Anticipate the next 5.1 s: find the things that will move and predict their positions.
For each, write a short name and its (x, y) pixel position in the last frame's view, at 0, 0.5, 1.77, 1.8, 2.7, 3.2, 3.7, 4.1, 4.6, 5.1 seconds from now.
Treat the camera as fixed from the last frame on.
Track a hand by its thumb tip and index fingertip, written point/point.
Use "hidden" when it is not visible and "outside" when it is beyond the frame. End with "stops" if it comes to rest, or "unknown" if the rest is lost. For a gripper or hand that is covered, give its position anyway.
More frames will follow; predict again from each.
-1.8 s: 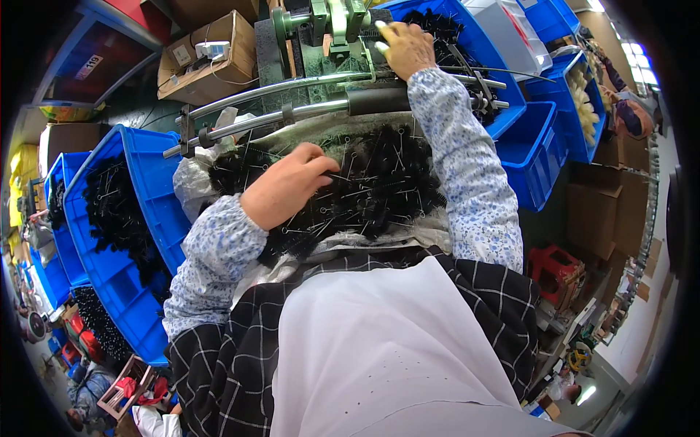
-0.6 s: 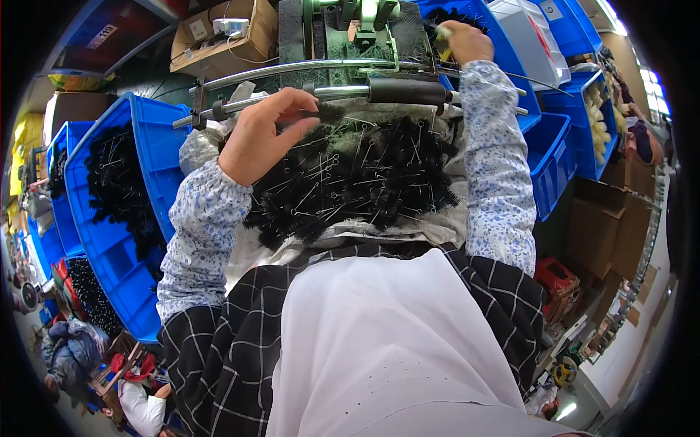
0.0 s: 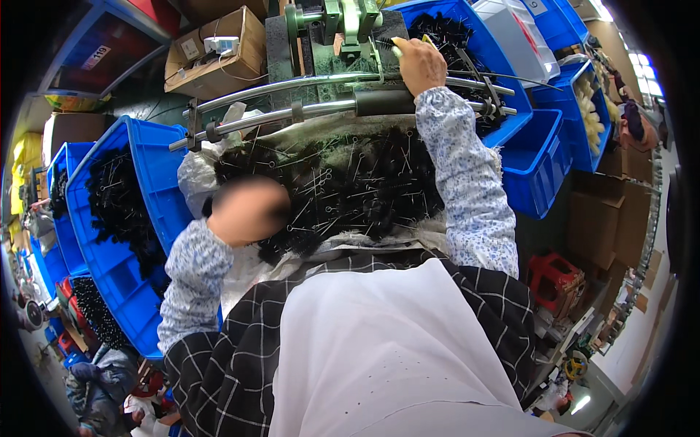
black bristle wire brush: (384, 45) (371, 36) (408, 40) (411, 40) hidden hidden hidden hidden hidden hidden
black bristle wire brush: hidden hidden (300, 138) (305, 135) (380, 42) (386, 36) (346, 40) (388, 38) hidden hidden
black bristle wire brush: hidden hidden hidden hidden (306, 178) (291, 150) (289, 145) (277, 137) (333, 123) (386, 42)
sliding machine carriage with black sleeve: (386, 103) (386, 103) (386, 103) (386, 103) (386, 103) (386, 103) (333, 107) (390, 103) stops
left hand: (273, 218)/(281, 195) (271, 232)/(272, 217) (277, 160)/(277, 144) (282, 157)/(282, 142) (306, 186)/(308, 170) (286, 160)/(288, 141) (287, 156)/(290, 135) (273, 149)/(271, 129) (333, 136)/(332, 117) (281, 233)/(287, 217)
right hand: (396, 50)/(393, 42) (391, 41)/(378, 33) (427, 37)/(422, 33) (432, 37)/(427, 32) (395, 48)/(391, 37) (399, 48)/(405, 31) (360, 50)/(365, 43) (408, 43)/(409, 34) (377, 99)/(374, 82) (400, 48)/(398, 39)

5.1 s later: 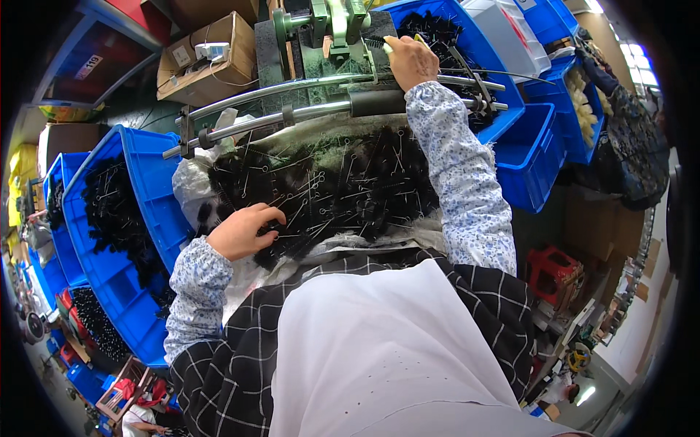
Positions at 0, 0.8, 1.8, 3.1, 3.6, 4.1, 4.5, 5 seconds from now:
black bristle wire brush: (375, 43) (374, 39) (412, 37) hidden hidden hidden hidden hidden
black bristle wire brush: (273, 226) (271, 207) (297, 153) (377, 36) (335, 44) (384, 37) hidden hidden
black bristle wire brush: hidden hidden hidden (228, 191) (255, 171) (287, 159) (327, 127) (374, 43)
sliding machine carriage with black sleeve: (381, 103) (381, 103) (381, 103) (381, 103) (324, 110) (379, 104) stops
left hand: (276, 237)/(282, 221) (273, 220)/(274, 207) (278, 167)/(282, 150) (235, 202)/(235, 184) (257, 181)/(257, 162) (267, 170)/(270, 153) (312, 143)/(314, 123) (281, 257)/(284, 231)
right hand: (390, 48)/(387, 39) (388, 52)/(394, 35) (431, 32)/(428, 25) (389, 49)/(394, 32) (351, 51)/(356, 39) (408, 38)/(408, 33) (374, 92)/(365, 76) (388, 48)/(384, 39)

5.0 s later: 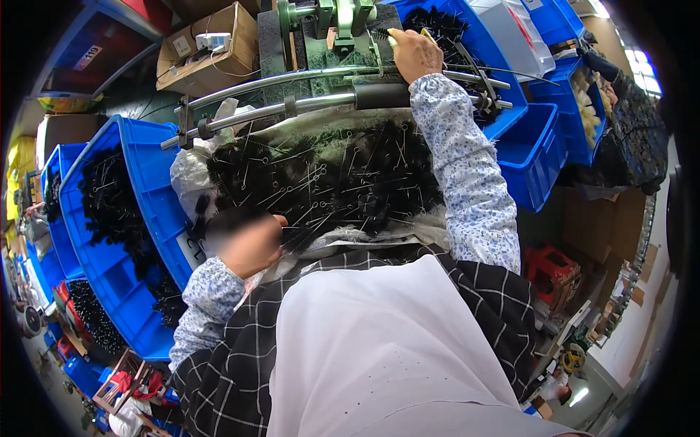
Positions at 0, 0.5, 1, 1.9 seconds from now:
black bristle wire brush: (380, 36) (364, 34) (369, 29) (341, 36)
black bristle wire brush: hidden (262, 199) (265, 197) (256, 158)
sliding machine carriage with black sleeve: (385, 95) (385, 95) (385, 95) (329, 101)
left hand: (279, 250)/(283, 224) (266, 211)/(260, 188) (270, 207)/(266, 184) (257, 173)/(243, 149)
right hand: (394, 41)/(390, 32) (381, 37)/(373, 30) (386, 36)/(380, 26) (355, 42)/(361, 35)

